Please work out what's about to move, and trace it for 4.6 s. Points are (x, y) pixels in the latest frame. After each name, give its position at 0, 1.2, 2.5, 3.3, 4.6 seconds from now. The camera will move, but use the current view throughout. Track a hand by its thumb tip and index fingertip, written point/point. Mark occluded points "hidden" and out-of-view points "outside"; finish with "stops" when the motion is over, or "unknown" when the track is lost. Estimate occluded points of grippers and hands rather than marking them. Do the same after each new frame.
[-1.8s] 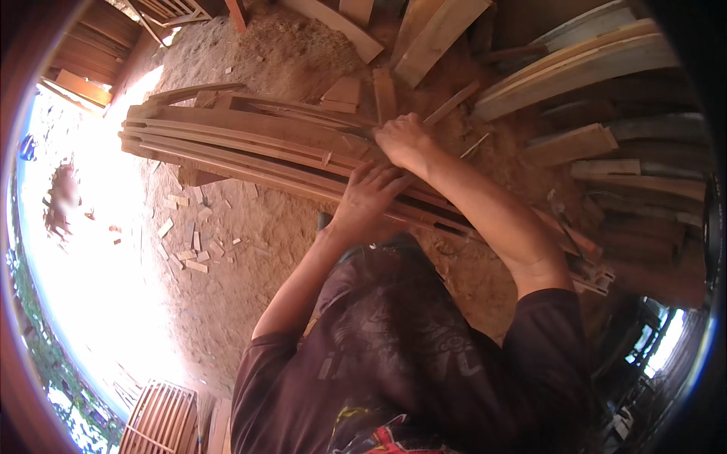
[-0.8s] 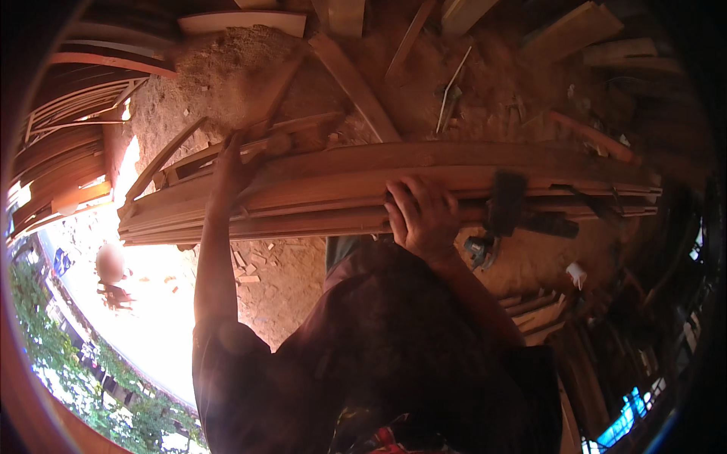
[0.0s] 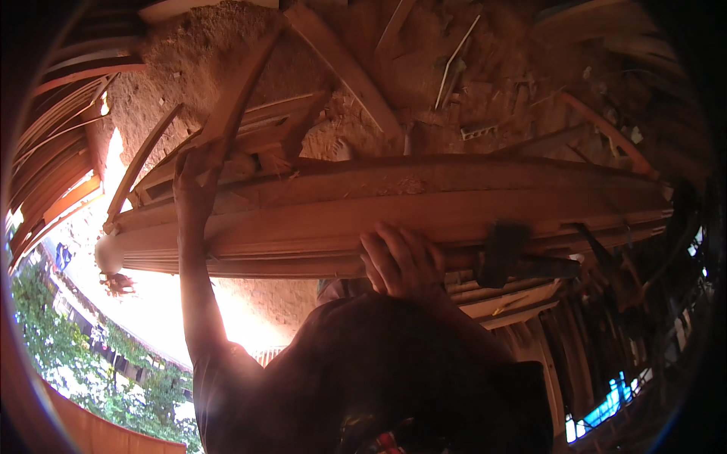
short wooden plank with tenon ends: hidden hidden (379, 68) (401, 242) (355, 305)
wide chisel with frayed handle: (233, 170) (233, 170) hidden hidden (646, 331)
left hand: (216, 165)/(209, 147) (266, 299)/(253, 295) (398, 263)/(391, 261) (399, 263)/(374, 251) (390, 318)/(378, 289)
right hand: (368, 257)/(368, 235) (374, 253)/(363, 239) (383, 108)/(396, 76) (413, 226)/(394, 245) unknown

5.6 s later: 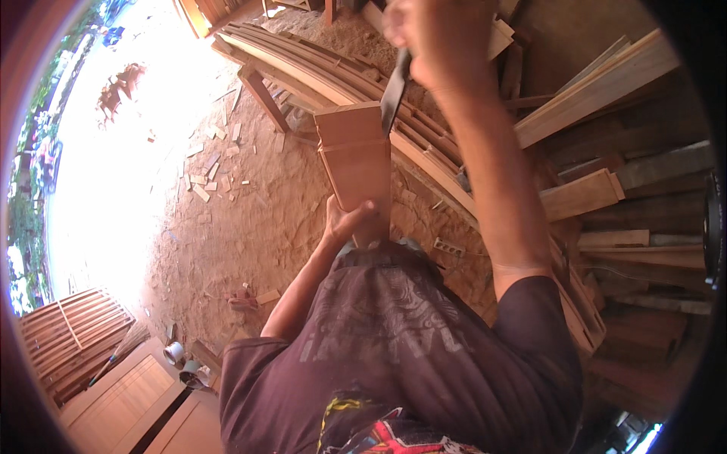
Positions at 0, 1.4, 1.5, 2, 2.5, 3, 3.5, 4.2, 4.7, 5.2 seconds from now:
short wooden plank with tenon ends: (359, 170) (393, 148) (390, 151) (359, 162) (360, 177) (360, 178) (351, 181) (287, 211) (335, 223) (365, 207)
wide chisel with frayed handle: (401, 68) (442, 144) (446, 145) (491, 120) (493, 53) (401, 139) (454, 71) (461, 193) (435, 187) (450, 186)
left hand: (372, 202)/(368, 193) (404, 196)/(366, 159) (398, 195)/(357, 155) (346, 167)/(350, 155) (347, 188)/(348, 178) (347, 188)/(349, 180) (343, 189)/(348, 182) (187, 267)/(198, 241) (246, 286)/(257, 269) (284, 254)/(296, 255)
right hand: outside (395, 147)/(415, 121) (397, 148)/(415, 121) (491, 51)/(490, 43) outside outside outside (435, 173)/(438, 165) (414, 175)/(417, 170) (430, 162)/(434, 163)

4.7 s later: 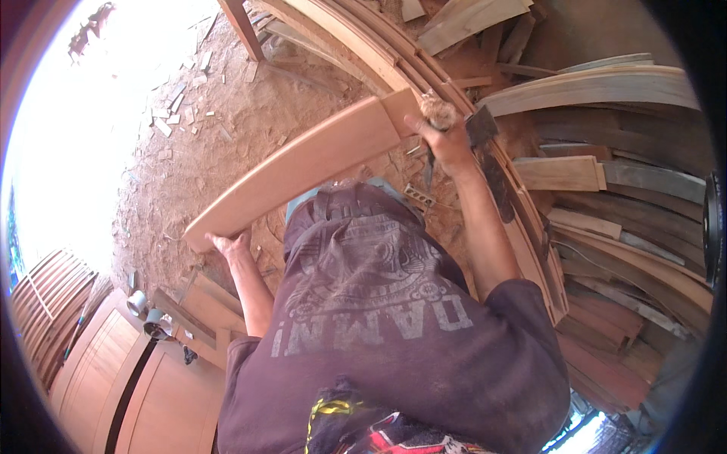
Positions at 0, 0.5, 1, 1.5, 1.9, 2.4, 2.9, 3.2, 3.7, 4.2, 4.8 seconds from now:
short wooden plank with tenon ends: (307, 162) (342, 146) (324, 106) (299, 91) (308, 124) (312, 128) (332, 162) (343, 166) (322, 178) (322, 189) (325, 183)
wide chisel with frayed handle: (434, 136) (456, 138) (378, 133) (579, 258) (593, 339) (578, 327) (558, 312) (553, 325) (566, 291) stops
long grooved wooden rail with mortises: (400, 82) (400, 82) (400, 82) (400, 82) (400, 82) (400, 82) (400, 82) (400, 82) (400, 82) (400, 82) (492, 156)
left hand: (205, 231)/(217, 211) (246, 194)/(259, 194) (297, 107)/(304, 101) (290, 63)/(303, 60) (295, 101)/(287, 95) (332, 126)/(325, 123) (324, 143)/(324, 142) (333, 147)/(334, 153) (314, 154)/(317, 168) (313, 165)/(304, 187) (310, 156)/(305, 174)
right hand: (408, 118)/(411, 113) (431, 107)/(435, 109) (353, 140)/(357, 107) (577, 234)/(578, 213) (592, 321)/(595, 326) (562, 320)/(568, 315) (551, 317)/(558, 312) (549, 325)/(554, 323) (513, 254)/(519, 248) (483, 225)/(515, 189) (498, 230)/(519, 200)

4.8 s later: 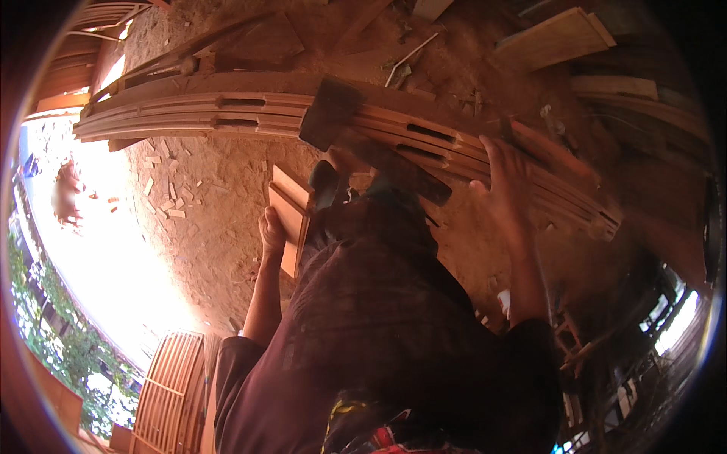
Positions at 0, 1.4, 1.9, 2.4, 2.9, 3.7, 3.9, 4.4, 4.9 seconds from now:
short wooden plank with tenon ends: (291, 216) (294, 219) (285, 232) (292, 191) (300, 183) (230, 263) (252, 300) (550, 174) (596, 175)
dark square-headed mallet: (343, 125) (247, 103) (236, 119) stops
long grooved wooden rail with mortises: (375, 138) (398, 185) stops
left hand: (259, 211)/(273, 217) (272, 196)/(286, 211) (317, 185)/(313, 194) (271, 206)/(293, 196) (264, 186)/(277, 173) (165, 286)/(173, 267) (142, 357)/(177, 324) unknown
right hand: (472, 181)/(478, 135) (301, 123)/(285, 91) (299, 187)/(324, 175) (339, 182)/(362, 203) (393, 138)/(387, 166) (404, 244)/(387, 205) (396, 244)/(361, 189) (487, 178)/(500, 126) (453, 170)/(456, 139)

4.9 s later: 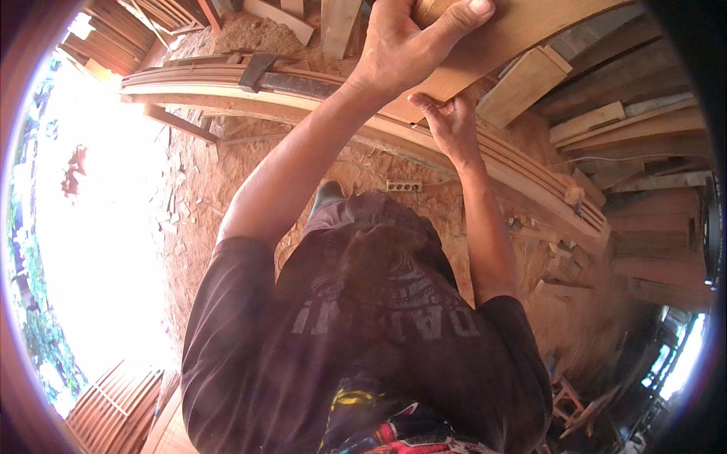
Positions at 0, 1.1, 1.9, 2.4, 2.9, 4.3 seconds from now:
short wooden plank with tenon ends: (488, 34) (439, 43) (461, 38) (464, 40) (287, 5) (300, 189)
left hand: outside (407, 18)/(405, 9) (384, 38)/(414, 56) (391, 42)/(412, 63) outside (292, 185)/(314, 181)

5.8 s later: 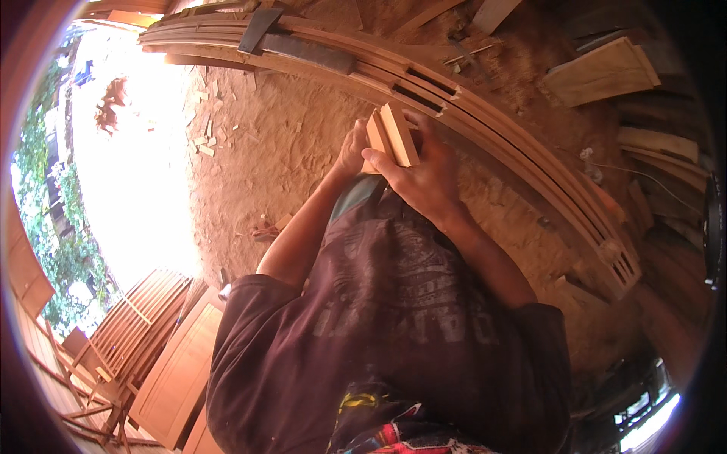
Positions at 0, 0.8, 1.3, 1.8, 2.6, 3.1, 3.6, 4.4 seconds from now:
short wooden plank with tenon ends: (386, 142) (355, 171) (343, 209) (331, 212) (334, 213) (331, 209) (348, 194) (317, 190)
left hand: (354, 119)/(390, 124) (354, 140)/(367, 156) (342, 172)/(361, 194) (332, 178)/(343, 192) (338, 188)/(349, 211) (304, 185)/(337, 199) (345, 193)/(336, 187) (401, 175)/(370, 172)
right hand: (371, 153)/(398, 115) (348, 160)/(364, 138) (329, 180)/(344, 172) (350, 179)/(352, 175) (355, 181)/(361, 178) (343, 166)/(362, 151) (366, 171)/(369, 152) (497, 144)/(482, 142)

